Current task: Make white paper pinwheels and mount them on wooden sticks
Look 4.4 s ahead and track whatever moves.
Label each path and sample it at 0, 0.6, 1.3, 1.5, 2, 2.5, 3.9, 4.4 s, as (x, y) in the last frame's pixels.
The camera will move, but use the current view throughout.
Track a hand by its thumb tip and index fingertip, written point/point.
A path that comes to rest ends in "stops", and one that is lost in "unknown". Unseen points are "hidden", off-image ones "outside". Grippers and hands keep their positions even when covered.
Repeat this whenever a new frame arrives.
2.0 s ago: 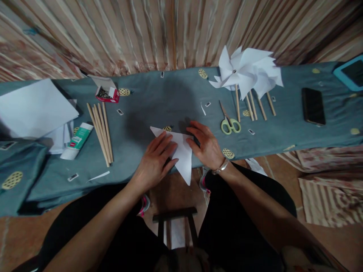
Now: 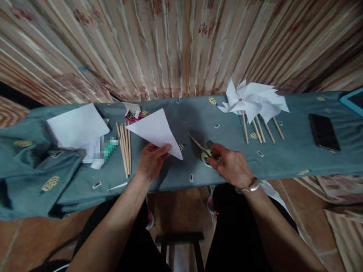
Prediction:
white paper square: (157, 130) (140, 125) (151, 128) (151, 128) (152, 129) (151, 128) (159, 135) (161, 135)
green-handled scissors: (204, 152) (188, 162) (186, 168) (186, 168) (186, 168) (186, 168) (188, 167) (189, 166)
left hand: (171, 145)/(166, 140) (162, 135)/(158, 132) (170, 141)/(168, 137) (170, 142)/(168, 137) (171, 142)/(169, 137) (170, 141)/(168, 138) (177, 147)/(176, 143) (178, 147)/(176, 143)
right hand: (209, 159)/(209, 150) (191, 167)/(182, 161) (187, 178)/(179, 167) (187, 178)/(178, 167) (187, 177)/(179, 167) (184, 176)/(179, 167) stops

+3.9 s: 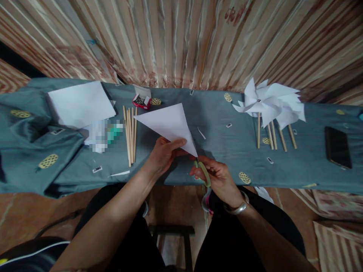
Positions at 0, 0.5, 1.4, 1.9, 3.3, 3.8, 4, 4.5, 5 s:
white paper square: (171, 125) (172, 125) (173, 126) (177, 133) (195, 132) (189, 134) (188, 141) (195, 149) (199, 148)
green-handled scissors: (199, 163) (200, 163) (236, 143) (240, 143) (237, 149) stops
left hand: (189, 141)/(187, 136) (190, 141)/(188, 137) (193, 144)/(187, 140) (193, 149)/(187, 142) (209, 178)/(201, 166) (182, 144)/(176, 134) (183, 147)/(178, 137) (190, 153)/(187, 145) (184, 142)/(179, 130)
right hand: (193, 171)/(189, 160) (193, 170)/(189, 161) (236, 151)/(243, 142) (238, 152)/(245, 143) (205, 147)/(204, 151) (200, 152)/(199, 155) (202, 154)/(199, 158) (217, 148)/(207, 155) (207, 153)/(202, 150)

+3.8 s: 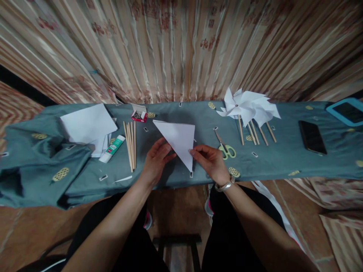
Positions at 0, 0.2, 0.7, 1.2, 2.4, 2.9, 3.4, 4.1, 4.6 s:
white paper square: (179, 138) (179, 144) (185, 149) (189, 149) (188, 157) (185, 158) (181, 152) (178, 151) (177, 150)
left hand: (174, 146)/(169, 139) (175, 148)/(171, 142) (182, 153)/(179, 147) (175, 144)/(172, 136) (183, 170)/(190, 166) (177, 171)/(185, 166) (174, 161)/(177, 163) (171, 158)/(169, 144) (170, 157)/(170, 146)
right hand: (189, 151)/(190, 155) (190, 152)/(190, 157) (200, 145)/(195, 154) (196, 152)/(193, 151) (203, 163)/(193, 154) (207, 171)/(193, 163) (193, 155)/(190, 157) (187, 147)/(189, 149) (188, 145)/(189, 148)

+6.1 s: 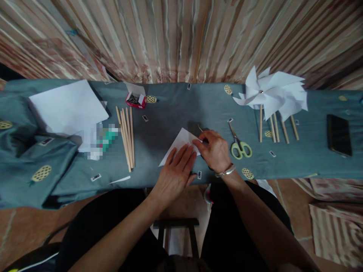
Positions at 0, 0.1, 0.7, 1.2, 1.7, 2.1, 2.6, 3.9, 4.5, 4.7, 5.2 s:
white paper square: (181, 148) (181, 148) (182, 148) (183, 147) (185, 146) (186, 148) (187, 149) (186, 149) (190, 145) (188, 148) (186, 144)
left hand: (196, 174)/(195, 155) (197, 174)/(195, 155) (197, 175)/(195, 156) (197, 175)/(195, 155) (194, 177)/(193, 156) (166, 188)/(166, 167) (163, 191)/(163, 171) (173, 131)/(173, 127) (181, 144)/(179, 128) (177, 141)/(172, 124) (173, 138)/(163, 118)
right hand: (195, 140)/(198, 142) (195, 139)/(197, 142) (195, 140)/(197, 142) (198, 149)/(206, 133) (211, 148)/(215, 134) (212, 148)/(213, 135) (220, 150)/(215, 135) (208, 156)/(207, 154) (212, 160)/(206, 154) (207, 169)/(198, 163) (211, 166)/(200, 160)

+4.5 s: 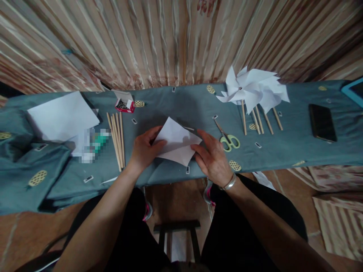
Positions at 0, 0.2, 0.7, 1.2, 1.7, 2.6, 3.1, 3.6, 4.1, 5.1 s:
white paper square: (176, 143) (174, 146) (172, 142) (179, 140) (176, 125) (164, 113) (132, 98) (148, 102) (158, 109) (160, 111)
green-handled scissors: (226, 138) (226, 138) (226, 138) (226, 138) (223, 135) (217, 137) (196, 142) (191, 157) (193, 158) (194, 160)
left hand: (167, 142)/(166, 128) (164, 139)/(159, 125) (159, 137)/(150, 120) (167, 136)/(157, 118) (164, 133)/(163, 138) (147, 124)/(148, 128) (121, 114)/(122, 119) (134, 116)/(134, 119) (144, 120)/(143, 118) (145, 121)/(143, 119)
right hand: (197, 154)/(191, 149) (193, 164)/(185, 159) (197, 160)/(186, 156) (189, 145)/(190, 139) (215, 132)/(213, 130) (220, 144)/(221, 137) (197, 149)/(192, 140) (193, 164)/(178, 155) (192, 165)/(179, 157) (192, 170)/(180, 159)

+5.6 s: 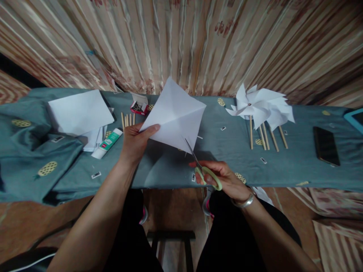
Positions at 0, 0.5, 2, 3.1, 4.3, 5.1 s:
white paper square: (175, 117) (174, 117) (180, 122) (184, 125) (187, 129) (187, 129)
left hand: (161, 125)/(158, 123) (160, 125)/(157, 124) (165, 129)/(163, 127) (169, 133)/(167, 130) (173, 136)/(170, 133) (172, 136)/(169, 133)
right hand: (201, 178)/(189, 167) (198, 175)/(189, 167) (196, 174)/(189, 165) (197, 172)/(194, 161) (198, 171)/(193, 163) (196, 173)/(190, 164)

